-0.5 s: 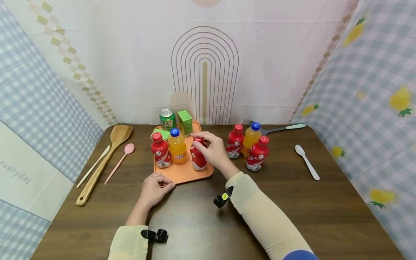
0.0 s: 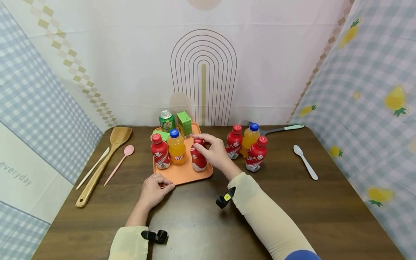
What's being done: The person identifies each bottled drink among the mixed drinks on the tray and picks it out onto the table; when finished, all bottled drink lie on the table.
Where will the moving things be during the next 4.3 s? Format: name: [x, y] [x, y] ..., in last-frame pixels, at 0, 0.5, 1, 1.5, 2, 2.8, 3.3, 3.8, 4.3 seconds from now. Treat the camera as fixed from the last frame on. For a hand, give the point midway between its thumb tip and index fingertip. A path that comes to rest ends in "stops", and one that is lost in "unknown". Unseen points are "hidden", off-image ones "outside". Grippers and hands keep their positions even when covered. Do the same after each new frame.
red drink bottle: [198, 155] [200, 157] [201, 158] [206, 159] [222, 164] [232, 167] [234, 167] [239, 161] [240, 158]
right hand: [195, 140] [197, 141] [201, 142] [207, 143] [225, 149] [234, 154] [237, 153] [242, 147] [242, 144]

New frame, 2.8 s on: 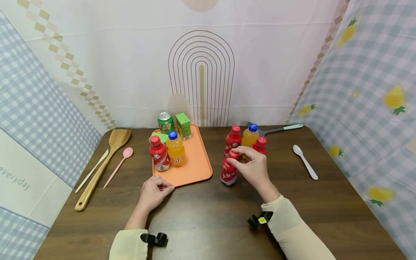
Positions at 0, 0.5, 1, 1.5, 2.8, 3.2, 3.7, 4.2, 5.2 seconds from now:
red drink bottle: [229, 168] [232, 168] [237, 162] [238, 159] [238, 157] stops
right hand: [232, 155] [235, 154] [240, 148] [241, 144] [242, 143] [238, 142] [210, 147] [183, 142] [155, 134]

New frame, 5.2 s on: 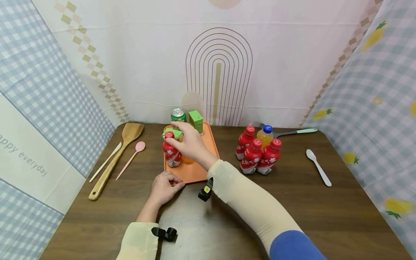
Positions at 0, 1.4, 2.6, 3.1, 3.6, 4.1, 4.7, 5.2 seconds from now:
red drink bottle: [172, 151] [171, 155] [200, 159] [208, 158] [216, 159] [229, 163] [248, 168] [267, 173]
right hand: [170, 130] [172, 151] [200, 147] [209, 146] [218, 146] [233, 150] [254, 156] [277, 160]

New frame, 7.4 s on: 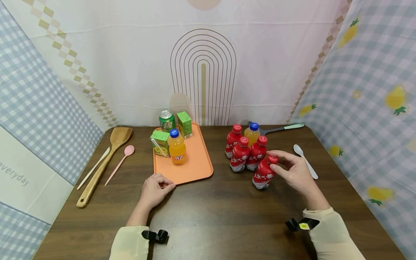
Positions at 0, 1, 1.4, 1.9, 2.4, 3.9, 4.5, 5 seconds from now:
red drink bottle: [265, 172] [255, 170] stops
right hand: [271, 159] [267, 156] [256, 156] [242, 153] [210, 149] [173, 133] [174, 134] [176, 138]

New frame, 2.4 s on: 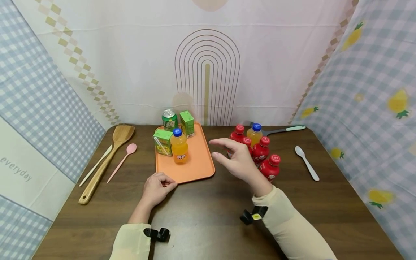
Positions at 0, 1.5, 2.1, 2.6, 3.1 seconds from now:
orange soda bottle with blue cap: [179, 147] [179, 147] [179, 148] [181, 152] [184, 156]
right hand: [213, 148] [176, 132] [177, 133] [179, 137] [182, 141]

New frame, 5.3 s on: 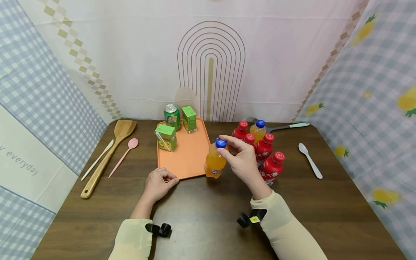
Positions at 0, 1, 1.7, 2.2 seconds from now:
orange soda bottle with blue cap: [215, 159] [244, 166] [246, 171] [249, 170]
right hand: [222, 143] [250, 150] [251, 156] [253, 154]

